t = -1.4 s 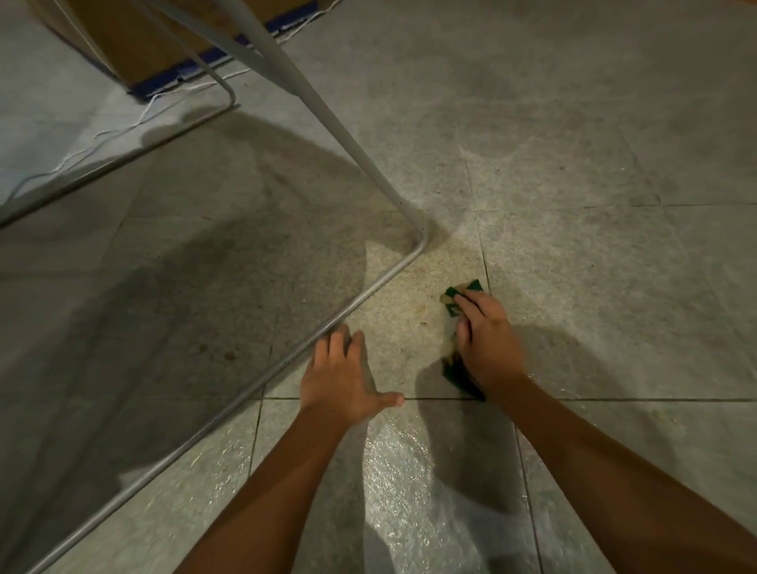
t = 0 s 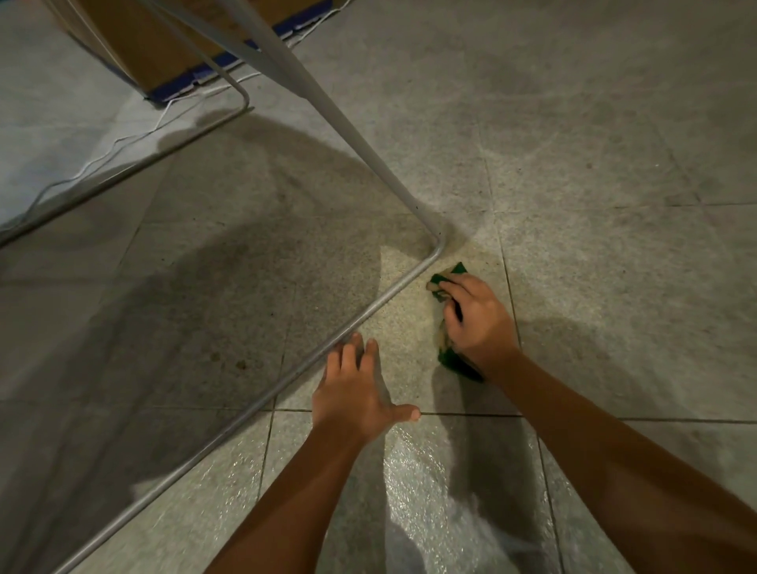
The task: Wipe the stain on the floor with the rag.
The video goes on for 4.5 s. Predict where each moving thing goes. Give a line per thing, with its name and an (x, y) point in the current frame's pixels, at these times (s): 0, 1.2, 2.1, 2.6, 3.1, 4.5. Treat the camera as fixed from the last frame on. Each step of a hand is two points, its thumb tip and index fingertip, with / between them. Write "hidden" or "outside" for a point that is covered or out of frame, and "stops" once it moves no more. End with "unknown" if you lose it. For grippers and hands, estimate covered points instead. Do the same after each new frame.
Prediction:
green and tan rag: (454, 322) (478, 335) (529, 412) (695, 476) (600, 430) (493, 376)
left hand: (422, 405)/(373, 326) (422, 406)/(372, 327) (436, 409)/(399, 349) (575, 486)/(500, 382) (518, 484)/(440, 381) (434, 439)/(383, 366)
right hand: (447, 301)/(444, 286) (477, 318)/(474, 296) (519, 391)/(504, 372) (704, 452)/(698, 412) (598, 400)/(588, 382) (483, 364)/(481, 338)

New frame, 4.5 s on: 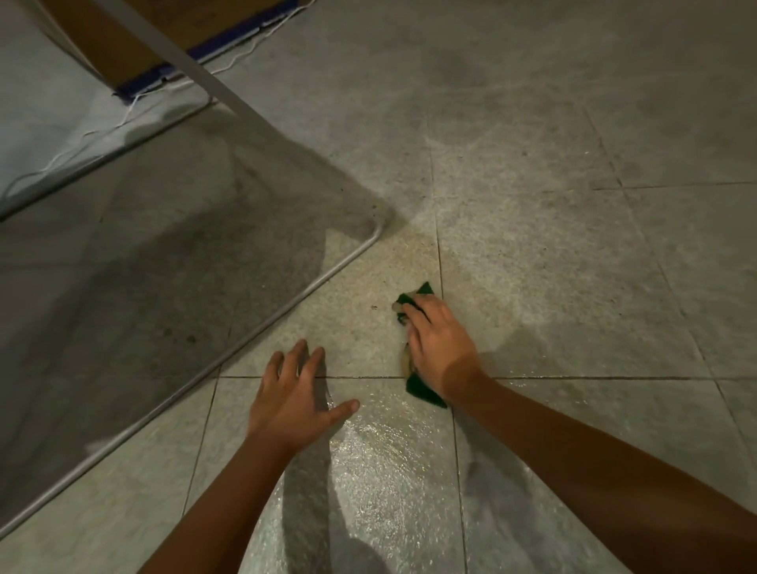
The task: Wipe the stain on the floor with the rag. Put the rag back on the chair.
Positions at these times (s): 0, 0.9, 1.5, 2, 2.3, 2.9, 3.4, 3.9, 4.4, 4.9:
green and tan rag: (420, 344) (474, 366) (477, 365) (447, 335) (439, 357) (363, 322) (414, 330) (320, 404) (431, 366) (336, 382)
left hand: (359, 399)/(320, 337) (360, 379)/(333, 347) (349, 378)/(329, 344) (345, 383)/(323, 342) (345, 381)/(309, 323) (346, 379)/(309, 324) (302, 373)/(291, 339) (247, 389)/(246, 375) (288, 380)/(289, 364) (176, 256)/(316, 331)
right hand: (411, 334)/(411, 311) (496, 325)/(483, 323) (475, 375)/(482, 358) (427, 329)/(449, 314) (430, 361)/(434, 338) (353, 322)/(363, 309) (401, 322)/(411, 311) (300, 413)/(304, 384) (418, 320)/(411, 323) (293, 236)/(324, 283)

